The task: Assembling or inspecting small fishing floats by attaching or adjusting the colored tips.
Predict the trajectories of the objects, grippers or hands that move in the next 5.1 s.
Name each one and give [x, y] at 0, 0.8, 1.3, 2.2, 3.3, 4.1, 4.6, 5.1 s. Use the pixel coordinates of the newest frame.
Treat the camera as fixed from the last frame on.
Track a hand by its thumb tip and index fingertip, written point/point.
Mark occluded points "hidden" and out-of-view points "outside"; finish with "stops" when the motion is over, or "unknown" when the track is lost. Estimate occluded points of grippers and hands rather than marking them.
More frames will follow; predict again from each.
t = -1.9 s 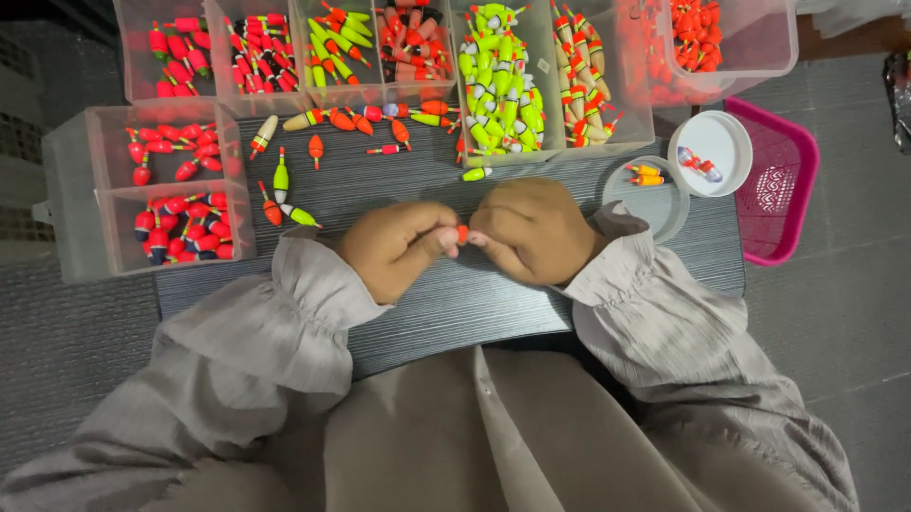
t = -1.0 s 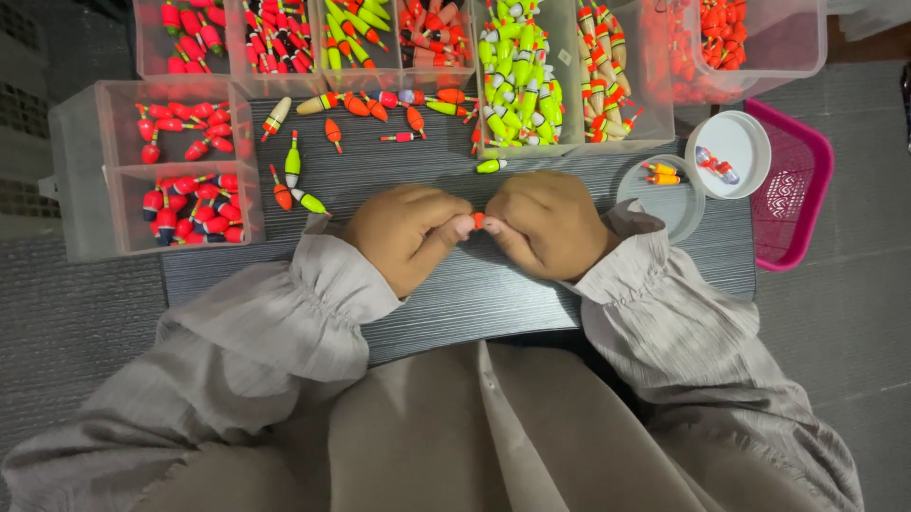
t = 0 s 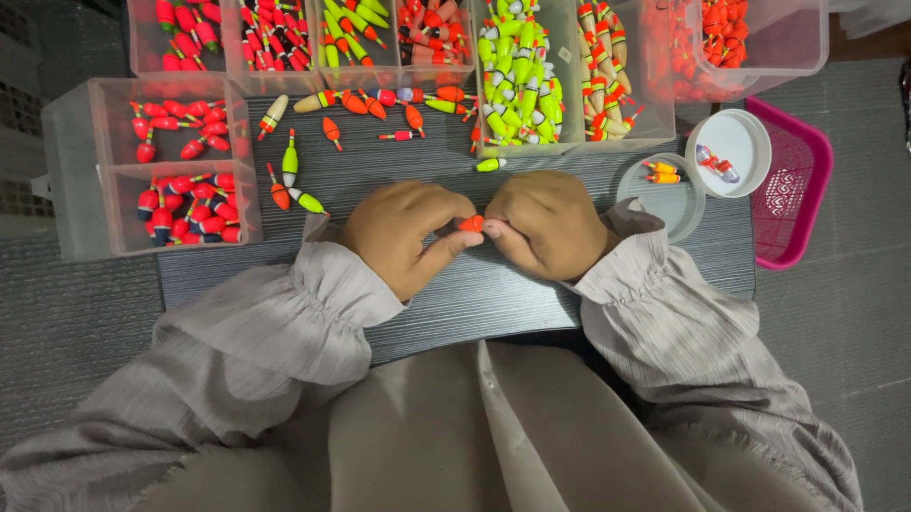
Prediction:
orange fishing float: [471, 223] [472, 226] [476, 222] [472, 219] [468, 211] [575, 103] hidden hidden
orange fishing float: [332, 131] [332, 131] [332, 131] [332, 131] [332, 131] [350, 139] [359, 142] [406, 177]
left hand: [476, 235]/[479, 219] [474, 238]/[480, 218] [471, 230]/[480, 221] [476, 229]/[478, 212] [470, 220]/[473, 200] [392, 168]/[393, 132] [325, 158]/[341, 139] [392, 183]/[396, 167]
right hand: [487, 223]/[490, 226] [485, 227]/[493, 234] [487, 223]/[494, 228] [489, 218]/[492, 221] [486, 215]/[481, 210] [604, 120]/[604, 130] [725, 51]/[744, 34] [492, 192]/[486, 171]

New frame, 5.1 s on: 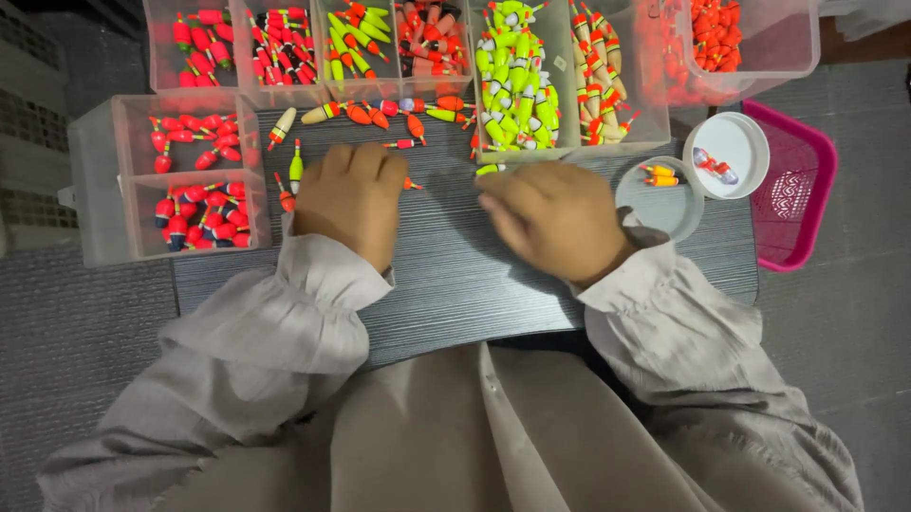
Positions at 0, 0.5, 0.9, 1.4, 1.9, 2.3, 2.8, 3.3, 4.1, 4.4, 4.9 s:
orange fishing float: [406, 183] [445, 216] [462, 223] [471, 223] [469, 220] [468, 220] [464, 220] [467, 218] [461, 216] stops
left hand: [394, 190]/[397, 175] [452, 223]/[445, 201] [472, 237]/[465, 212] [470, 236]/[467, 222] [467, 230]/[470, 220] [469, 229]/[471, 217] [469, 231]/[471, 213] [467, 226]/[469, 215] [466, 224]/[469, 209] [460, 218]/[467, 214] [463, 221]/[467, 204]
right hand: [488, 197]/[482, 176] [466, 216]/[463, 202] [480, 220]/[475, 219] [481, 222]/[482, 227] [484, 220]/[483, 225] [486, 219]/[485, 222] [483, 220]/[479, 221] [483, 217]/[478, 218] [483, 217]/[478, 210] stops

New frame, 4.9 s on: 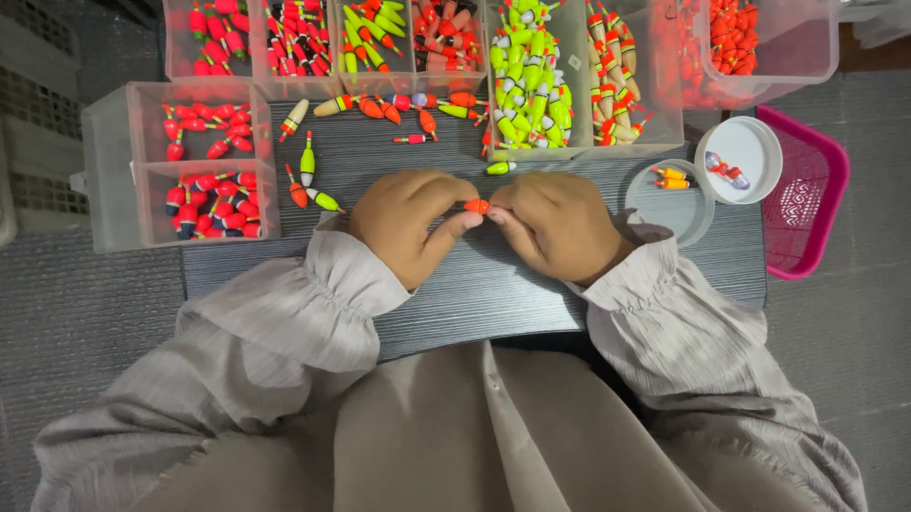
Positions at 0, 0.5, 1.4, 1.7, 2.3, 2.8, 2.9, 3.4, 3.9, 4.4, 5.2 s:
orange fishing float: [477, 206] [663, 71] hidden hidden hidden hidden hidden hidden hidden hidden hidden
neon yellow and white float: [307, 162] [365, 175] [454, 195] [497, 180] [479, 213] [483, 206] [483, 204] [480, 205] [483, 208] [482, 205] [487, 201]
neon yellow and white float: [325, 201] [330, 205] stops
left hand: [476, 218]/[480, 201] [426, 194]/[399, 143] [430, 236]/[468, 201] [459, 228]/[464, 176] [462, 222]/[457, 211] [459, 203]/[463, 207] [458, 201]/[462, 206] [456, 201]/[461, 206] [458, 204]/[464, 210] [457, 203]/[463, 209] [462, 196]/[467, 205]
right hand: [494, 211]/[493, 205] [690, 96]/[676, 100] [672, 82]/[675, 64] [532, 175]/[528, 157] [479, 217]/[482, 198] [481, 214]/[484, 191] [482, 216]/[484, 188] [492, 211]/[492, 195] [486, 215]/[492, 193] [488, 216]/[490, 189] [493, 208]/[498, 189]

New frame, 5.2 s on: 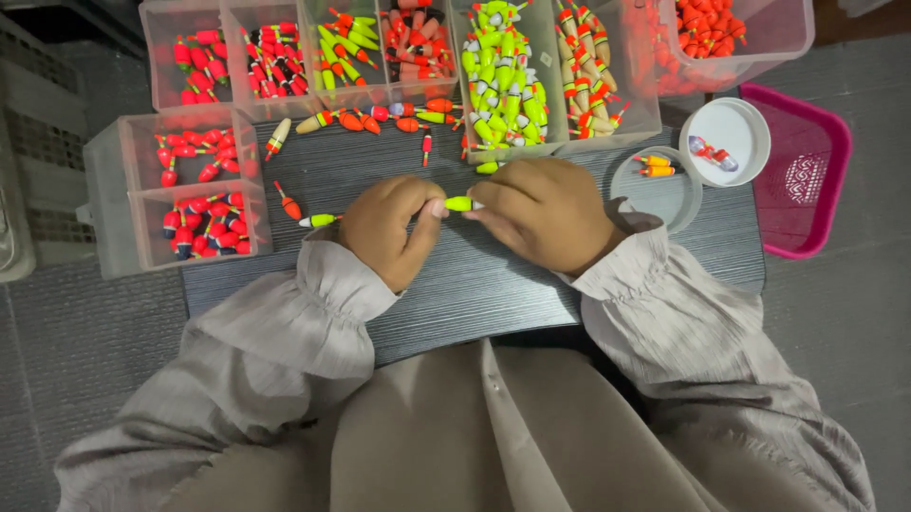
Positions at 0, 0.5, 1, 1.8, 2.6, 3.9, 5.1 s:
thin red and yellow float tip: hidden hidden hidden hidden [577, 8] [520, 243] [466, 263]
left hand: [438, 200]/[445, 209] [439, 201]/[444, 198] [377, 195]/[363, 169] [474, 240]/[484, 214] [464, 240]/[475, 217] [466, 292]/[465, 259] [461, 280]/[458, 267]
right hand: [469, 210]/[473, 191] [472, 198]/[480, 182] [527, 142]/[525, 142] [596, 50]/[582, 30] [577, 23]/[573, 21] [534, 231]/[515, 238] [479, 258]/[462, 257]

